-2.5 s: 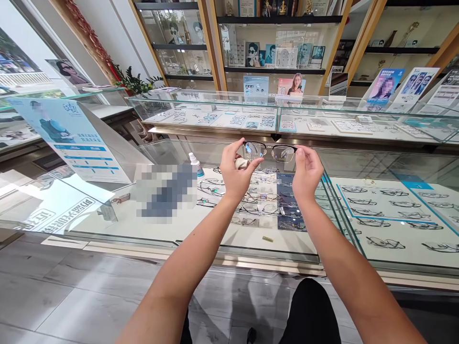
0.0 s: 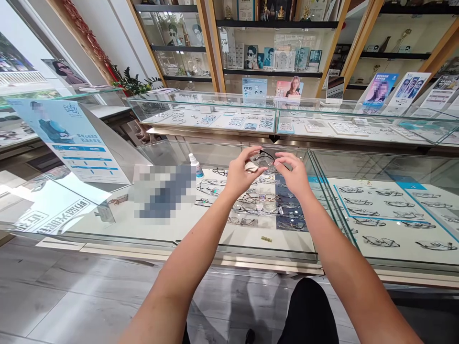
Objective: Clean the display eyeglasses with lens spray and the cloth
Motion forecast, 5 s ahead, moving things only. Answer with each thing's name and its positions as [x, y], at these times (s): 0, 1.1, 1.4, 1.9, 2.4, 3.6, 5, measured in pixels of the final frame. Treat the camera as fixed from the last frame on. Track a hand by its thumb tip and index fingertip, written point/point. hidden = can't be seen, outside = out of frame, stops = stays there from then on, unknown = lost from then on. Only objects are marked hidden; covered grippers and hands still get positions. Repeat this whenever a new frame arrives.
thin-framed eyeglasses: [266, 157] [262, 153] [261, 155] [269, 174] [269, 177] [269, 167] [267, 153]
cream cleaning cloth: [250, 167] [250, 169] [248, 166] [259, 180] [259, 183] [259, 169] [255, 165]
left hand: [270, 169]/[261, 149] [271, 164]/[264, 165] [258, 161]/[257, 164] [256, 182]/[261, 184] [259, 187]/[262, 188] [264, 168]/[265, 171] [271, 155]/[264, 159]
right hand: [274, 162]/[273, 165] [267, 167]/[262, 164] [282, 161]/[284, 172] [299, 161]/[306, 170] unknown

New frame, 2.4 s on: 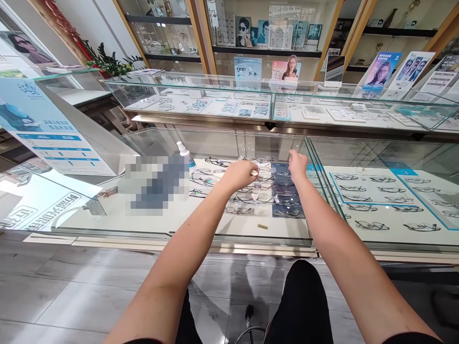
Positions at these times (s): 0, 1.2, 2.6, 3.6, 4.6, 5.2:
thin-framed eyeglasses: [264, 166] [264, 156] [261, 140] [263, 140] [265, 140] [245, 134]
cream cleaning cloth: [254, 173] [255, 158] [248, 152] [249, 147] [251, 148] [241, 149]
left hand: [254, 176]/[256, 178] [259, 157]/[260, 160] [266, 143]/[258, 148] [264, 147]/[256, 150] [269, 145]/[262, 149] [252, 132]/[245, 138]

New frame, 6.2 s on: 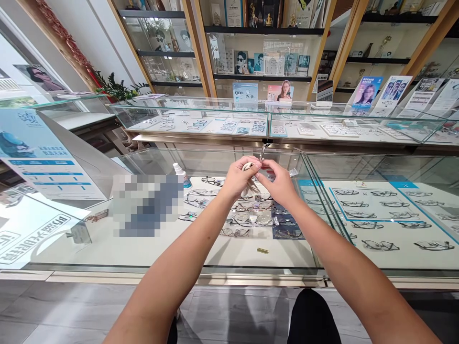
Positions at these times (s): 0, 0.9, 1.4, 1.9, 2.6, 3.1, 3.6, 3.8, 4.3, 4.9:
thin-framed eyeglasses: [262, 159] [263, 160] [272, 156] [273, 156] [272, 156] [273, 153] [271, 155] [270, 156] [263, 163] [266, 160]
cream cleaning cloth: [249, 176] [249, 179] [234, 184] stops
small white lens spray bottle: [181, 175] [181, 175] [181, 175] [181, 175] [195, 158] [205, 146] [246, 161] [247, 162] [244, 164] [247, 163]
left hand: [265, 165]/[259, 167] [268, 166]/[260, 168] [243, 171]/[241, 161] [219, 157]/[204, 141] [192, 176]/[173, 159] [215, 142]/[210, 138] [256, 162]/[252, 155] [257, 163]/[253, 156] [244, 149]/[251, 164] [248, 153]/[252, 165]
right hand: [256, 174]/[257, 166] [257, 172]/[257, 168] [265, 165]/[262, 163] [265, 166]/[262, 165] [265, 167]/[261, 166] [267, 163]/[263, 166] [266, 162]/[262, 166] [265, 162]/[261, 167] [259, 167]/[257, 175] [264, 163]/[259, 171]

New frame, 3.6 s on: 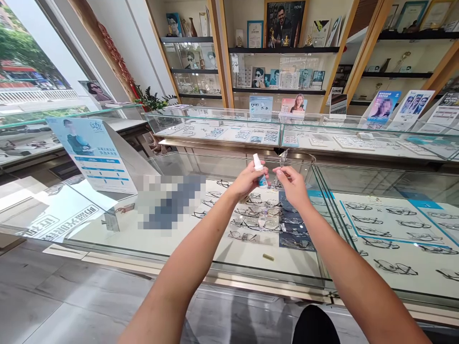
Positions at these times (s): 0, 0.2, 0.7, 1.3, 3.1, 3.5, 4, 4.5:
thin-framed eyeglasses: [282, 163] [281, 164] [274, 171] [277, 168] [281, 167] stops
cream cleaning cloth: [244, 191] [244, 191] [244, 191] [244, 191] [244, 191] [244, 191] [245, 188] [250, 176]
small white lens spray bottle: [259, 168] [260, 168] [256, 171] [259, 169] [200, 172] stops
left hand: [268, 169]/[264, 163] [268, 170]/[265, 164] [258, 157]/[262, 171] [261, 161]/[263, 172] [214, 167]/[207, 165] [210, 158]/[205, 150] [247, 183]/[244, 185] [250, 161]/[249, 166]
right hand: [276, 170]/[272, 173] [276, 170]/[272, 174] [270, 174]/[267, 182] [275, 171]/[270, 177] [280, 168]/[276, 172] stops

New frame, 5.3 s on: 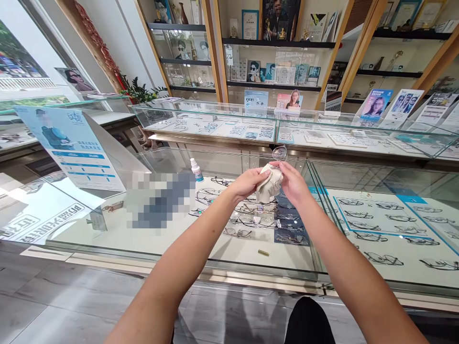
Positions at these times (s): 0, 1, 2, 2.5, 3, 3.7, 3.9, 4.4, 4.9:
thin-framed eyeglasses: [278, 161] [275, 160] [269, 157] [278, 159] [271, 162] [269, 165] [267, 165] [264, 167] [264, 169]
cream cleaning cloth: [268, 183] [268, 175] [260, 168] [266, 184] [259, 176] [257, 177] [254, 176] [253, 174] [256, 177]
left hand: [273, 172]/[278, 177] [281, 171]/[278, 173] [276, 165]/[269, 168] [273, 166]/[275, 176] [267, 161]/[266, 167] [269, 164]/[264, 166] [264, 160]/[259, 166] [259, 155]/[257, 161] [257, 151]/[261, 163]
right hand: [279, 163]/[273, 165] [274, 163]/[267, 166] [272, 166]/[264, 162] [278, 163]/[276, 164] [272, 168]/[271, 169] [268, 170]/[267, 174] [265, 172]/[265, 177] stops

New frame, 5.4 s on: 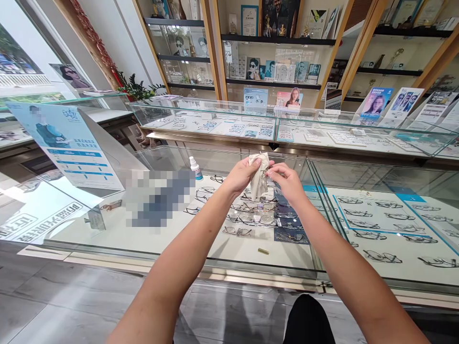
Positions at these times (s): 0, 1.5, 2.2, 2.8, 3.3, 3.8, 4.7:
left hand: [266, 159]/[270, 162] [272, 173]/[267, 165] [271, 166]/[266, 165] [265, 157]/[263, 165] [265, 157]/[269, 157] [265, 157]/[270, 158] [270, 162]/[265, 164]
right hand: [265, 171]/[266, 175] [265, 174]/[264, 178] [264, 175]/[262, 183] [261, 175]/[257, 179] [264, 175]/[260, 180] [265, 175]/[262, 182] [265, 173]/[264, 182]

